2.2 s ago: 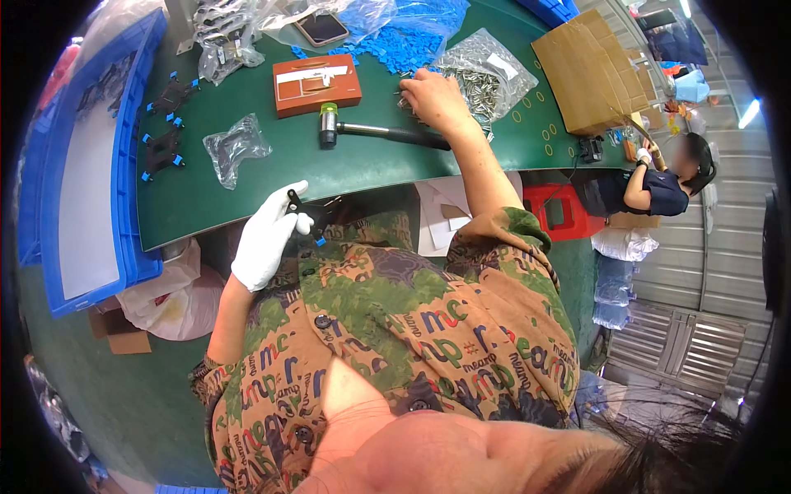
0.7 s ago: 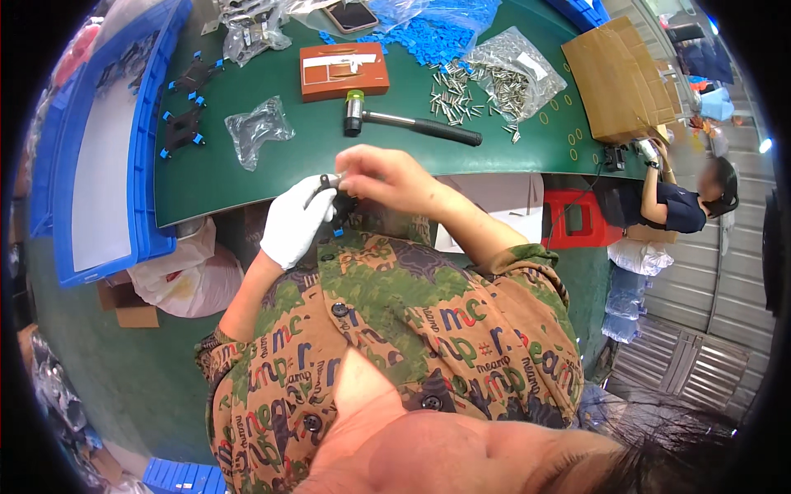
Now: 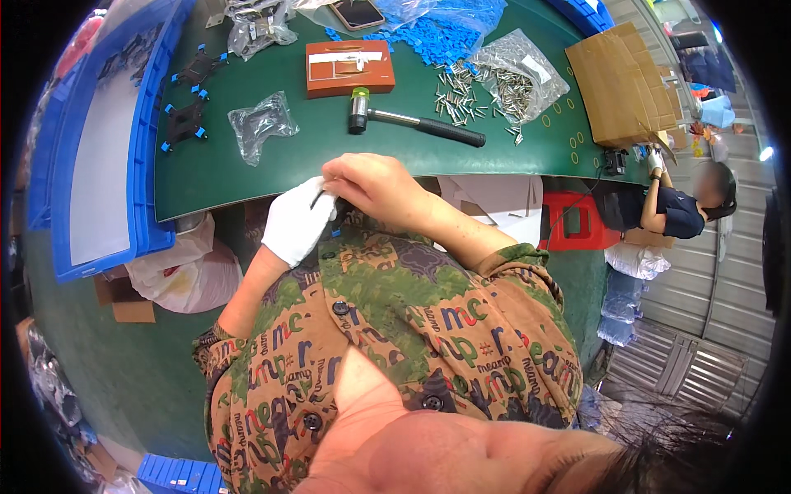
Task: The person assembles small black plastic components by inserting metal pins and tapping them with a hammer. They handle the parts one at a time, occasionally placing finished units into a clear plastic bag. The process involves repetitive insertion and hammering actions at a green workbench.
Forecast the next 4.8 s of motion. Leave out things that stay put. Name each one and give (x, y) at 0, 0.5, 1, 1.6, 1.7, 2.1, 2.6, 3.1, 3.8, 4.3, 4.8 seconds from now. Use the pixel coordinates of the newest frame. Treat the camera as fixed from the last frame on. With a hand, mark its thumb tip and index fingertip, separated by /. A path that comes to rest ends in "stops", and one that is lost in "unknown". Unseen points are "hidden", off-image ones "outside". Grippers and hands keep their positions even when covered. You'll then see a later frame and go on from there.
black X-shaped bracket: (339, 210) (337, 218) (341, 225) (339, 222) (332, 225) (335, 226) (338, 228) (339, 229) (340, 232) (342, 235) (346, 237)
small metal pin: (328, 185) (323, 189) (327, 196) (323, 189) (317, 191) (325, 191) (329, 193) (332, 193) (339, 198) (340, 194) (341, 190)
small blue plastic cap: hidden hidden hidden hidden hidden hidden hidden hidden (344, 190) (342, 200) (341, 209)
left hand: (332, 193)/(332, 191) (323, 201)/(335, 204) (326, 206)/(337, 213) (324, 203)/(336, 207) (321, 202)/(333, 206) (325, 204)/(335, 210) (330, 205)/(338, 212) (333, 207)/(340, 213) (338, 210)/(342, 220) (341, 215)/(345, 225) (343, 215)/(349, 231)
right hand: (330, 189)/(331, 175) (338, 191)/(326, 179) (339, 194)/(327, 185) (344, 184)/(335, 173) (363, 142)/(355, 130) (396, 49)/(392, 44) (421, 58)/(411, 55) (402, 68)/(412, 67) (353, 193)/(355, 187) (349, 209)/(356, 202) (347, 218)/(366, 220)

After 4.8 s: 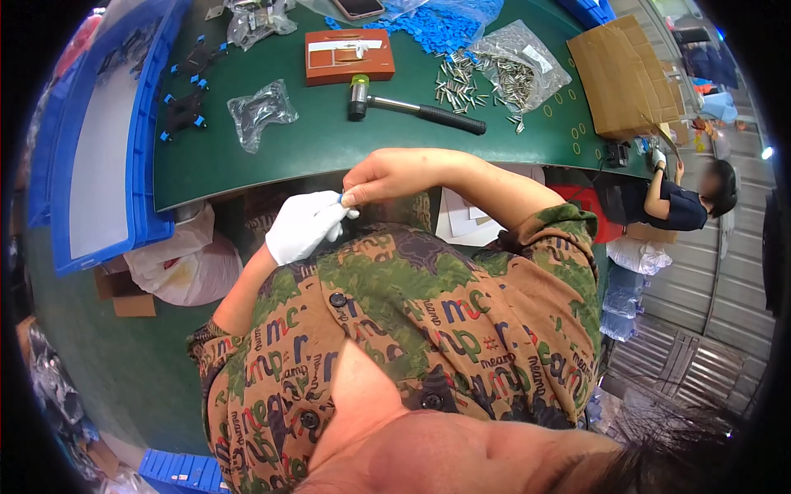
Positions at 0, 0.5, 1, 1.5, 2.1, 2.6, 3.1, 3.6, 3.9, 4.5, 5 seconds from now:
black X-shaped bracket: (346, 226) (313, 187) (339, 186) (342, 188) (344, 186) (350, 187) (351, 189) (347, 195) (347, 201) (346, 212) (343, 213)
small blue plastic cap: (341, 198) (350, 175) (365, 172) (369, 179) (370, 177) (374, 181) (371, 190) (369, 198) (367, 203) (367, 215) (362, 217)
small metal pin: hidden hidden hidden hidden hidden hidden (344, 169) (334, 168) (329, 168) (327, 178) (327, 180)
left hand: (343, 204)/(349, 220) (286, 194)/(309, 177) (322, 176)/(334, 166) (327, 179)/(338, 170) (333, 179)/(341, 171) (336, 179)/(346, 174) (342, 170)/(344, 178) (339, 174)/(340, 177) (333, 184)/(343, 182) (330, 190)/(340, 195) (329, 191)/(338, 197)
right hand: (347, 206)/(366, 208) (429, 101)/(427, 93) (447, 88)/(448, 84) (445, 81)/(448, 79) (451, 78)/(450, 71) (461, 87)/(461, 85) (352, 169)/(347, 167) (336, 167)/(332, 159) (343, 166)/(328, 155) (336, 180)/(331, 171) (334, 182)/(330, 173)

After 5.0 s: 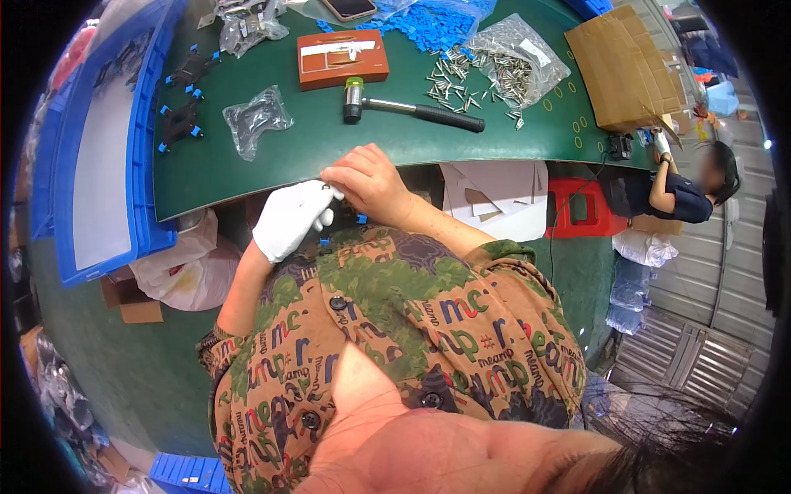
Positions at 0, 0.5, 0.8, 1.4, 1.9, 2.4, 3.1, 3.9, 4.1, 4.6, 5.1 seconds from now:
black X-shaped bracket: (342, 215) (340, 215) (336, 218) (341, 220) (347, 219) (349, 224) (351, 229) (301, 72) (323, 45) (345, 36) (347, 42)
mallet with yellow-tipped head and black grip: (407, 110) (407, 110) (407, 110) (407, 110) (407, 110) (407, 110) (407, 110) (404, 108) (401, 108) (423, 53) (410, 46)
small blue plastic cap: (362, 219) (359, 216) (355, 217) (360, 219) (362, 226) (363, 230) (365, 235) hidden hidden hidden hidden
small metal pin: (325, 183) (329, 183) (324, 185) (332, 185) (340, 188) hidden hidden hidden hidden hidden hidden
small blue plastic cap: hidden hidden hidden hidden (343, 177) (343, 195) (345, 200) hidden hidden hidden hidden
left hand: (328, 194)/(337, 199) (330, 196)/(337, 199) (328, 198)/(334, 200) (334, 198)/(340, 200) (340, 201)/(342, 208) (343, 209)/(337, 217) (347, 211)/(336, 224) (289, 83)/(300, 69) (309, 48)/(318, 36) (333, 36)/(339, 31) (333, 40)/(340, 37)
right hand: (333, 185)/(328, 176) (426, 53)/(422, 49) (420, 53)/(416, 50) (413, 61)/(420, 57) (354, 178)/(355, 173) (353, 201)/(357, 195) (355, 207)/(363, 200) (401, 121)/(405, 101) (397, 114)/(400, 100) (404, 57)/(405, 51) (401, 44)/(400, 41)

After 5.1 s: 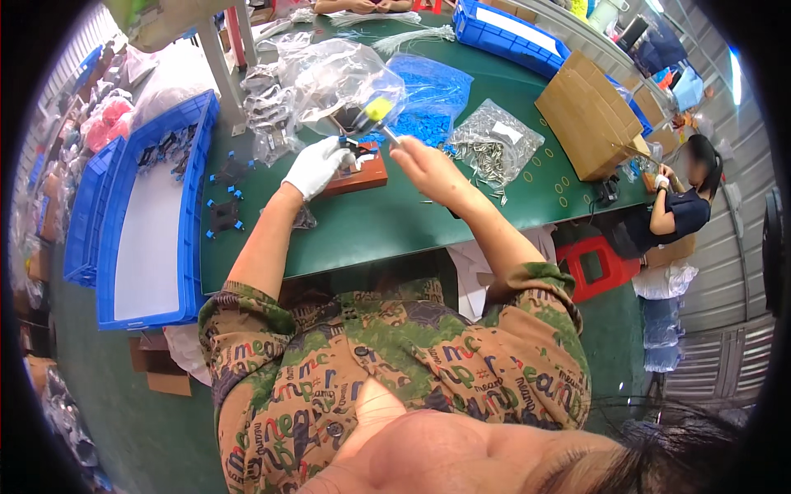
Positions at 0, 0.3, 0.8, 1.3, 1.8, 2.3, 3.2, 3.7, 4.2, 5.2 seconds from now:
black X-shaped bracket: (356, 152) (347, 150) (339, 154) (351, 146) (359, 152) (356, 153) (250, 268) (267, 202) (281, 173) (274, 178)
small clear plastic bag: (303, 219) (303, 219) (303, 219) (303, 219) (303, 219) (303, 219) (303, 219) (303, 219) (303, 219) (286, 221)
mallet with yellow-tipped head and black grip: (403, 152) (414, 158) (429, 172) (423, 175) (405, 160) (404, 164) (382, 212) (382, 210) (377, 212) (384, 211)
left hand: (345, 151)/(350, 148) (341, 150)/(341, 129) (328, 153)/(327, 143) (343, 142)/(336, 135) (349, 152)/(346, 141) (347, 153)/(342, 144) (247, 267)/(235, 244) (263, 202)/(252, 180) (278, 160)/(270, 153) (316, 285)/(331, 279)
right hand: (396, 152)/(395, 148) (406, 158)/(400, 155) (419, 171)/(413, 168) (412, 174)/(407, 170) (396, 156)/(394, 144) (397, 157)/(394, 147) (376, 215)/(371, 201) (378, 208)/(370, 199) (371, 222)/(365, 213) (310, 223)/(311, 218)

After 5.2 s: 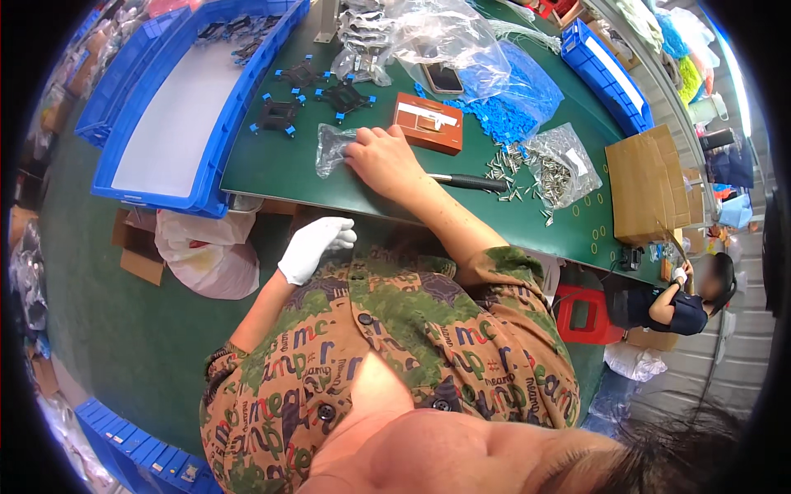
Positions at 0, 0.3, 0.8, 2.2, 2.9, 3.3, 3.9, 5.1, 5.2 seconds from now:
black X-shaped bracket: (337, 148) (339, 189) (340, 224) (357, 211) (315, 180) (325, 199) (334, 219) (404, 241) (406, 241)
small clear plastic bag: (335, 148) (338, 189) (340, 224) (361, 210) (527, 122) (463, 65) (442, 53) hidden hidden
left hand: (332, 225)/(348, 224) (314, 210)/(348, 218) (331, 221)/(337, 201) (353, 217)/(360, 204) (289, 170)/(306, 159) (293, 186)/(310, 176) (302, 204)/(322, 190) (391, 225)/(403, 223) (393, 226)/(405, 224)
right hand: (352, 161)/(355, 156) (365, 215)/(358, 210) (379, 238)/(389, 225) (382, 217)/(379, 207) (521, 127)/(516, 129) (464, 85)/(468, 85) (446, 57)/(452, 53) (446, 238)/(452, 228) (447, 238)/(451, 230)

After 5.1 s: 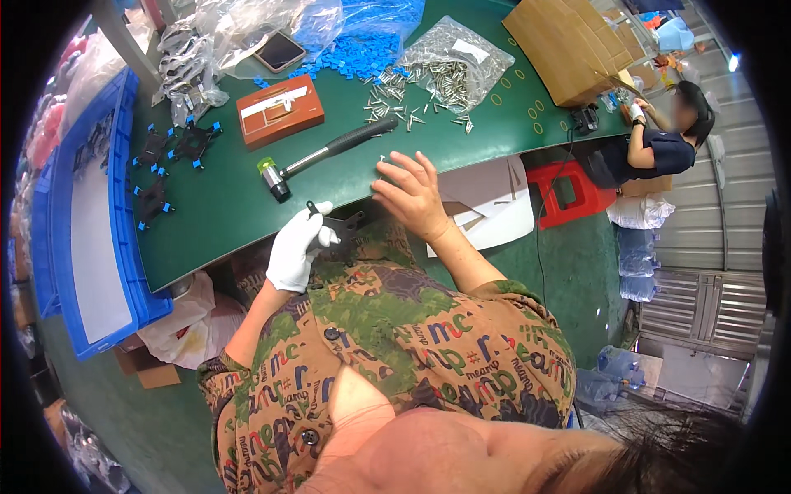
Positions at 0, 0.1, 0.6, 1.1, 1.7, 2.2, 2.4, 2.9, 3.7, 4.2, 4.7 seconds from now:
black X-shaped bracket: (334, 226) (336, 226) (342, 236) (337, 237) (331, 264) (329, 270) stops
small metal pin: hidden hidden (335, 216) (325, 227) (315, 239) stops
left hand: (315, 218)/(328, 207) (317, 217)/(330, 206) (332, 225)/(338, 222) (326, 227)/(331, 228) (317, 249)/(326, 255) (314, 251)/(322, 262) stops
right hand: (379, 197)/(378, 184) (379, 197)/(377, 188) (344, 219)/(341, 210) (330, 226)/(329, 215) (324, 236)/(311, 228) (320, 236)/(310, 233) (320, 240)/(310, 237) (395, 80)/(393, 78) (385, 83)/(381, 79) (343, 193)/(347, 186) (353, 191)/(354, 180)

